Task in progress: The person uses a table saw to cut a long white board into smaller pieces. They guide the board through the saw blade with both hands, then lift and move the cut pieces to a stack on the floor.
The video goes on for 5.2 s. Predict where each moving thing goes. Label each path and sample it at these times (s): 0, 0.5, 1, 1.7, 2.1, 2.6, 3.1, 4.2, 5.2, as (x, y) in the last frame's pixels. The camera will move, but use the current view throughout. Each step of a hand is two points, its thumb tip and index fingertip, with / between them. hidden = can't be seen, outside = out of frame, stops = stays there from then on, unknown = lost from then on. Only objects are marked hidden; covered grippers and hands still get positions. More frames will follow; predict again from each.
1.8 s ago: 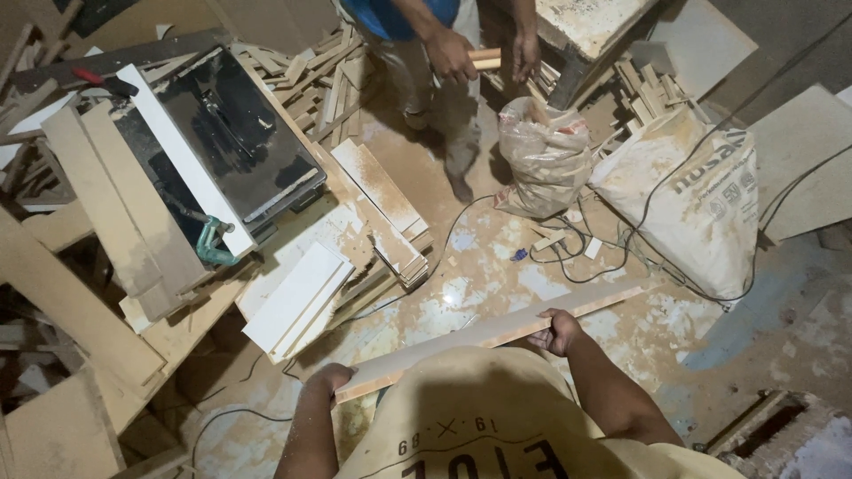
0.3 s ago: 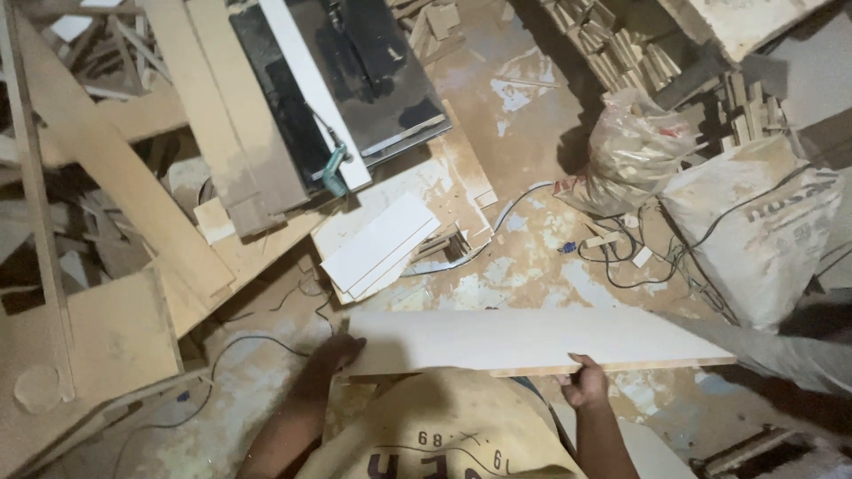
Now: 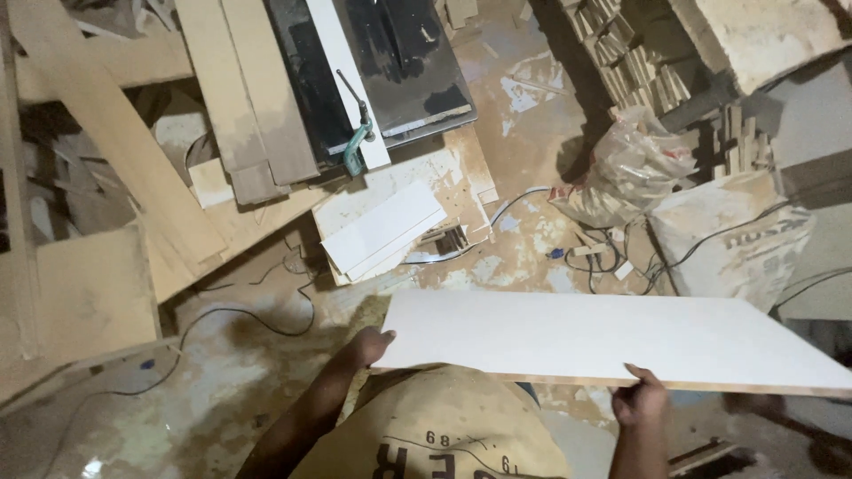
long white board: (599, 341) (708, 270) (676, 184) (601, 116) (594, 101) (579, 87) (566, 79) (565, 67) (558, 42)
left hand: (398, 328)/(379, 335) (458, 284)/(451, 266) (478, 276)/(441, 243) (448, 237)/(420, 209) (457, 228)/(420, 201) (451, 217)/(413, 191) (446, 209)/(411, 183) (430, 195)/(411, 172) (421, 169)/(400, 145)
right hand: (628, 365)/(629, 365) (771, 342)/(775, 297) (730, 238)/(713, 203) (663, 157)/(643, 149) (645, 146)/(632, 146) (630, 140)/(625, 145) (623, 131)/(618, 131) (620, 117)/(616, 130) (611, 93)/(602, 102)

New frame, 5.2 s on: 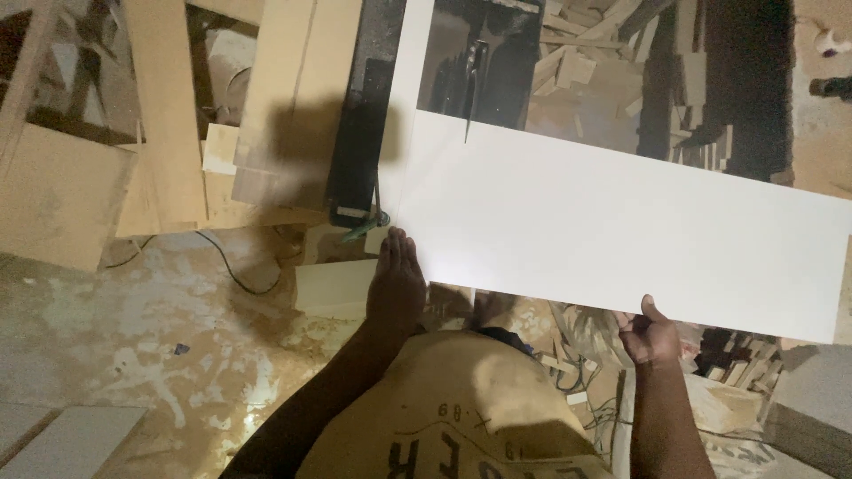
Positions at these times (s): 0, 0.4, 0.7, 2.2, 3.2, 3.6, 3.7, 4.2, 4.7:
long white board: (623, 229) (627, 210) (633, 195) (631, 128) (655, 113) (729, 207) (742, 236) (705, 313) (676, 373)
short white board strip: hidden hidden hidden hidden (459, 65) (463, 12) (462, 3) outside outside
left hand: (419, 275)/(410, 242) (422, 255)/(411, 222) (422, 248)/(414, 208) (423, 184)/(427, 157) (431, 129)/(427, 105) (431, 81)/(441, 52) (437, 70)/(442, 43) (448, 43)/outside outside
right hand: (648, 292)/(635, 292) (648, 279)/(638, 275) (652, 262)/(641, 259) (656, 212)/(649, 207) (671, 181)/(661, 177) (755, 278)/(756, 263) (764, 314)/(751, 292) unknown

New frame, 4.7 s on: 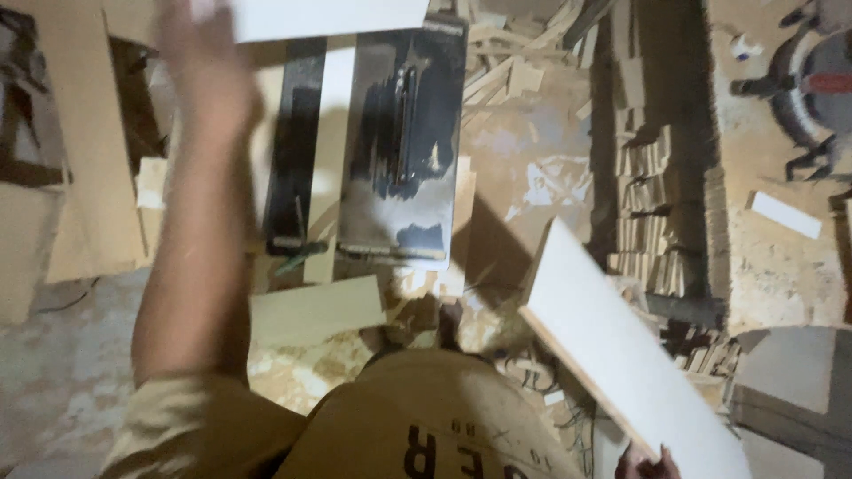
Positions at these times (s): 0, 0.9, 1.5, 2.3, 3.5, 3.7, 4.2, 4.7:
long white board: (632, 373) (616, 307) (546, 308) (545, 285) (541, 252) (543, 241) (546, 214) (548, 185)
short white board strip: (319, 16) (315, 314) (296, 320) stops
left hand: (210, 40)/outside (274, 352)/(254, 329) (352, 369)/(342, 324) (370, 360)/(354, 314) (359, 314)/(353, 279) (359, 302)/(354, 269) (362, 270)/(356, 242) (362, 244)/(357, 221)
right hand: (668, 443)/(673, 430) (631, 390)/(642, 396) (554, 371)/(563, 379) (551, 348)/(534, 359) (546, 325)/(538, 326) (543, 318)/(536, 318) (542, 287)/(539, 279) (542, 257)/(540, 248)

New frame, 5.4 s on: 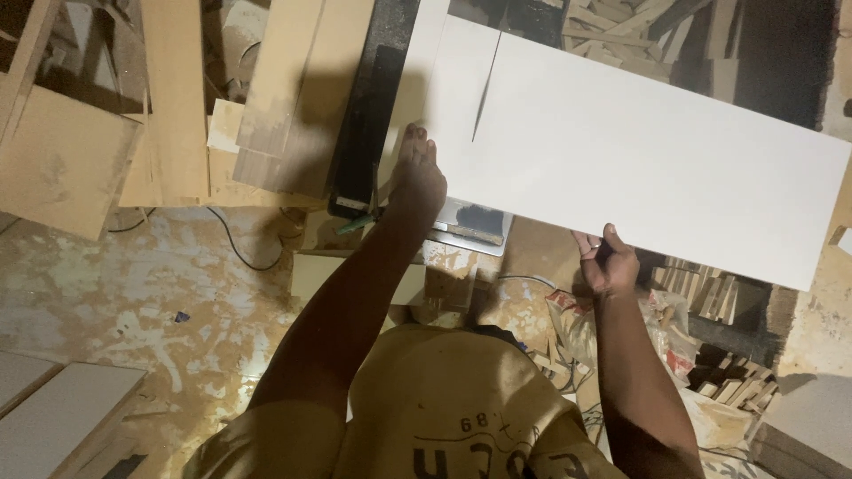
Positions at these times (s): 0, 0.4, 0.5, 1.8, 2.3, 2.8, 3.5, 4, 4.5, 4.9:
long white board: (632, 153) (635, 132) (637, 127) (696, 257) (648, 374) (635, 360) (662, 346) (626, 329) (596, 319) (588, 315)
short white board strip: hidden hidden hidden outside outside outside (328, 279) (363, 268) (334, 278) (334, 278)
left hand: (423, 185)/(429, 165) (418, 164)/(431, 139) (416, 159)/(431, 133) (468, 29)/(459, 1) (465, 18)/outside outside (266, 298)/(256, 287) (306, 265)/(296, 252) (425, 346)/(409, 284) (404, 325)/(399, 280)
right hand: (607, 229)/(604, 224) (612, 211)/(608, 206) (614, 207)/(610, 202) (696, 327)/(697, 319) (638, 423)/(660, 420) (654, 412)/(654, 407) (666, 416)/(669, 420) (627, 403)/(629, 406) (573, 372)/(574, 381) (601, 378)/(599, 388)

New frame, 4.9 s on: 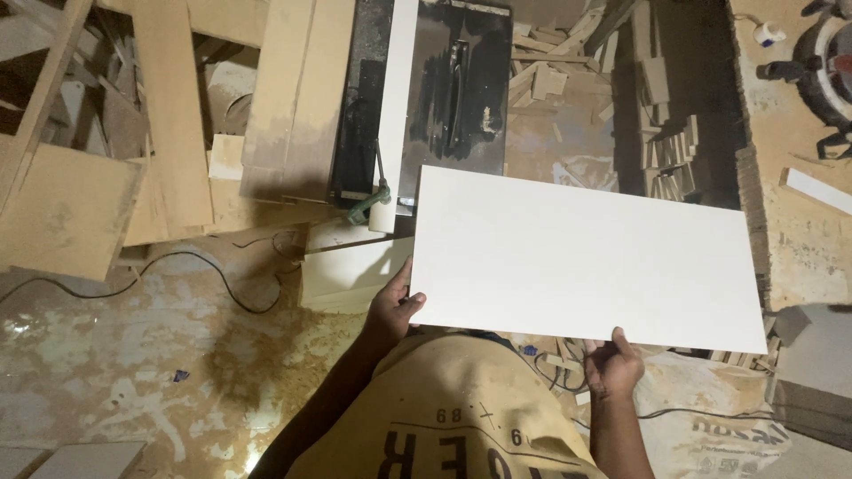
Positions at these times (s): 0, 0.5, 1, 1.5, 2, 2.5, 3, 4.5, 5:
long white board: (586, 259) (568, 243) (564, 228) (565, 218) (564, 208) (568, 191) (571, 172) (574, 105) (574, 88)
left hand: (420, 293)/(408, 257) (409, 282)/(411, 263) (422, 303)/(407, 255) (417, 288)/(408, 246) (418, 276)/(409, 234) (416, 244)/(410, 216) (415, 216)/(412, 194) (421, 156)/(416, 137) (414, 146)/(417, 119)
right hand: (612, 326)/(612, 337) (583, 312)/(578, 304) (583, 301)/(576, 297) (582, 291)/(574, 289) (583, 279)/(575, 276) (585, 272)/(577, 272) (585, 247)/(577, 243) (586, 181)/(581, 181) (586, 163)/(581, 163)

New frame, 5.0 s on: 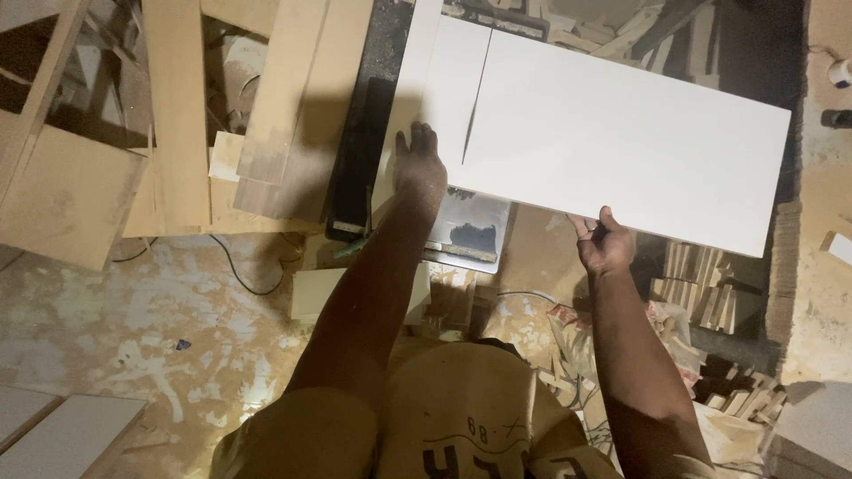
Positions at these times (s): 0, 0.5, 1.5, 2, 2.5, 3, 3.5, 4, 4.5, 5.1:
long white board: (606, 137) (628, 126) (708, 373) (668, 400) (632, 425) (599, 406) (649, 396) (669, 349) (561, 311) (543, 292)
short white board strip: hidden (459, 73) (472, 20) outside outside (265, 244) (319, 308) (313, 349) stops
left hand: (419, 183)/(427, 152) (425, 163)/(433, 129) (446, 85)/(445, 58) (445, 59)/(447, 12) (454, 11)/outside (137, 246)/(168, 265) (272, 318)/(260, 295) (382, 324)/(378, 292) (400, 354)/(391, 303) (383, 325)/(374, 290)
right hand: (607, 211)/(602, 210) (611, 195)/(605, 194) (681, 421)/(690, 394) unknown

